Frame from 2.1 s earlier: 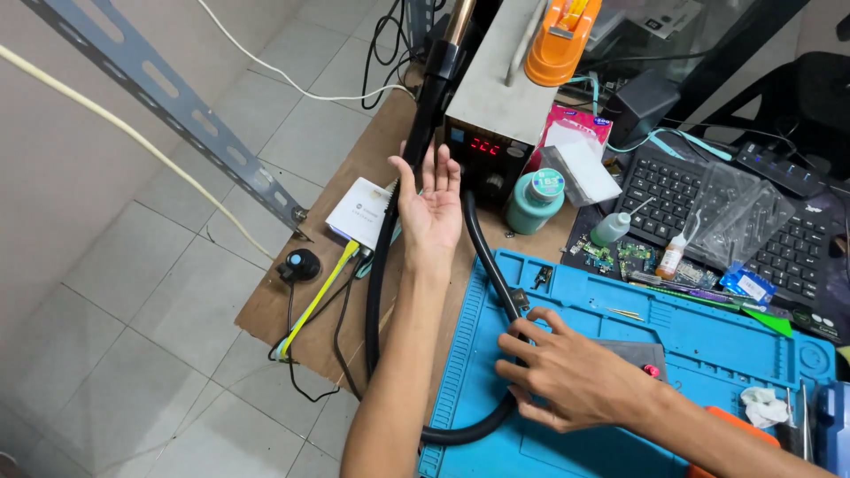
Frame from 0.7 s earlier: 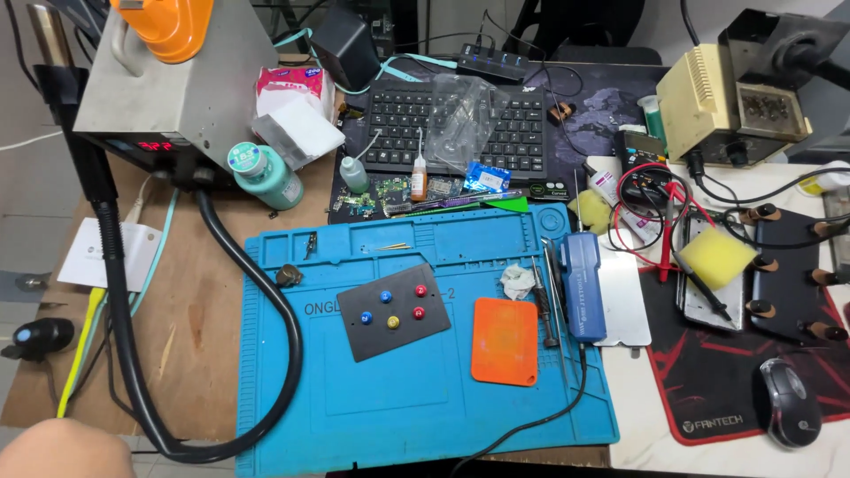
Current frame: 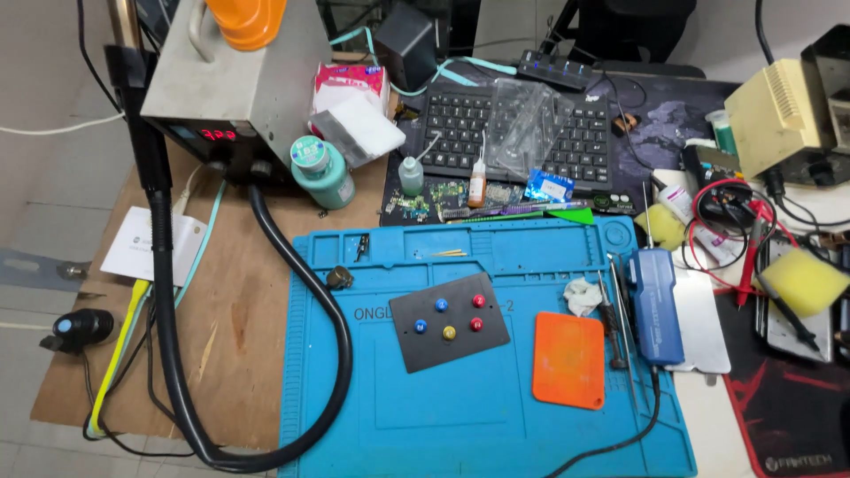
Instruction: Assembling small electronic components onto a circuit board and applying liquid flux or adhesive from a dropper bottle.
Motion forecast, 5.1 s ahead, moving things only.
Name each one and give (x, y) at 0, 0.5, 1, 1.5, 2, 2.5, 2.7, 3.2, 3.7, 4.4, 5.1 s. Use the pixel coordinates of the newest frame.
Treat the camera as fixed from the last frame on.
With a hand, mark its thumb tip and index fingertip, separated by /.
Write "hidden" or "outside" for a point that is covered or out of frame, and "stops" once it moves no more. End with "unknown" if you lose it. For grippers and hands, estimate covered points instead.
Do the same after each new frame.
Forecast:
black metal holder plate: (449, 321) (449, 321) (459, 315) (461, 309) (459, 310) (462, 309) (463, 310) (483, 285) stops
blue magnetic pin: (420, 325) (420, 325) (420, 325) hidden hidden hidden hidden hidden (455, 280) stops
red magnetic pin: (478, 300) (478, 300) (478, 300) (478, 300) (478, 300) (478, 300) (478, 300) (478, 300) (515, 274) stops

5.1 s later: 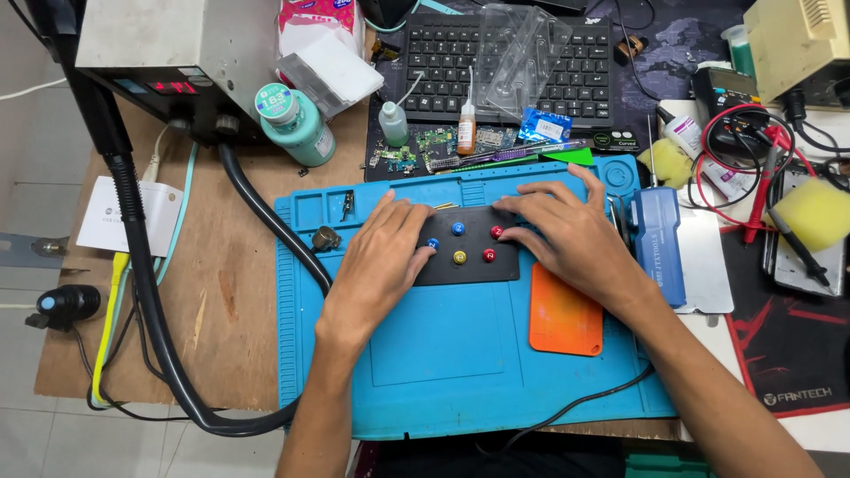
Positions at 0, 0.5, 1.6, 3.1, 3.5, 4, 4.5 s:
left hand: (429, 251)/(433, 209) (430, 251)/(433, 212) (432, 249)/(434, 227) (454, 227)/(450, 211) (461, 237)/(459, 216) (462, 244)/(462, 221) (463, 280)/(462, 247)
right hand: (501, 233)/(498, 205) (502, 233)/(496, 209) (506, 220)/(502, 216) (497, 255)/(503, 256) (498, 250)/(501, 249) (494, 262)/(499, 251) (521, 234)/(543, 252)

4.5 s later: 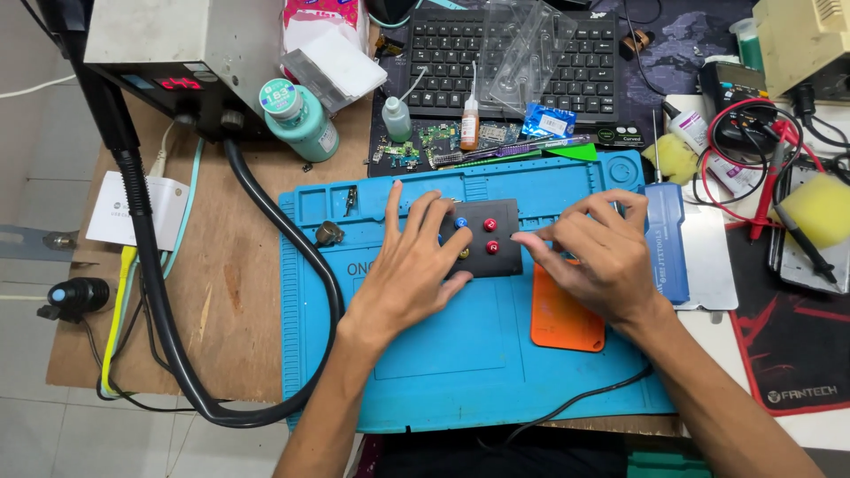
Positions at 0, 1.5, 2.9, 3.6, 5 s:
small black circuit board: (351, 200) (351, 200) (332, 185) (456, 237) (456, 238)
left hand: (466, 276)/(464, 242) (453, 270)/(448, 238) (324, 189)/(323, 191) (445, 226)/(439, 239) (433, 247)/(435, 238)
right hand: (523, 229)/(545, 248) (504, 222)/(499, 221) (412, 192)/(406, 188) (471, 242)/(463, 222) (475, 237)/(477, 229)

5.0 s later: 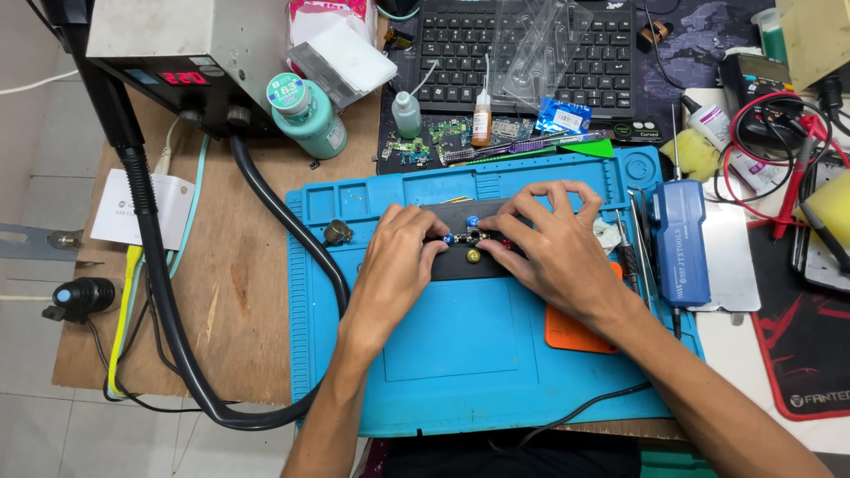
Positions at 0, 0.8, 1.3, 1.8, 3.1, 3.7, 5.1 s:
left hand: (445, 246)/(447, 237) (453, 244)/(453, 240) (455, 246)/(457, 231) (452, 260)/(474, 221) (454, 282)/(472, 220) (455, 281)/(471, 222) (469, 253)/(472, 222)

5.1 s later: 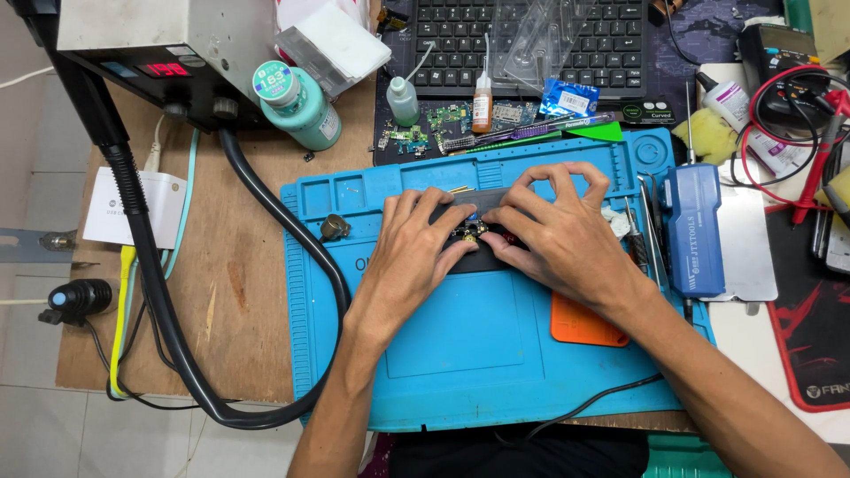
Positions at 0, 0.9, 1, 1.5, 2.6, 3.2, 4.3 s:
left hand: (470, 247)/(473, 214) (448, 246)/(446, 223) (441, 238)/(439, 230) (452, 254)/(444, 213) (453, 253)/(453, 213) (457, 255)/(456, 219) (464, 276)/(461, 217)
right hand: (491, 224)/(498, 222) (503, 229)/(507, 214) (503, 229)/(506, 215) (493, 230)/(500, 223) (493, 228)/(500, 223) (523, 211)/(526, 208) (502, 211)/(506, 212)

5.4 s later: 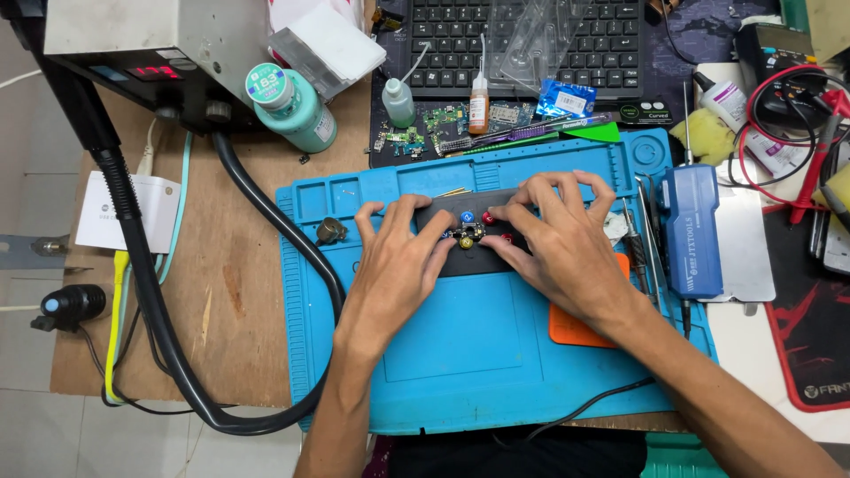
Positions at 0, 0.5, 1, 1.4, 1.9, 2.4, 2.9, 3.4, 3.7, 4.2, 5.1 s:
right hand: (496, 234)/(499, 216) (495, 234)/(497, 218) (493, 233)/(495, 221) (489, 235)/(493, 214) (487, 233)/(486, 221) (486, 233)/(489, 222) (482, 237)/(479, 215) (479, 238)/(474, 220) (480, 239)/(471, 220) (477, 245)/(471, 215) (462, 251)/(463, 220)

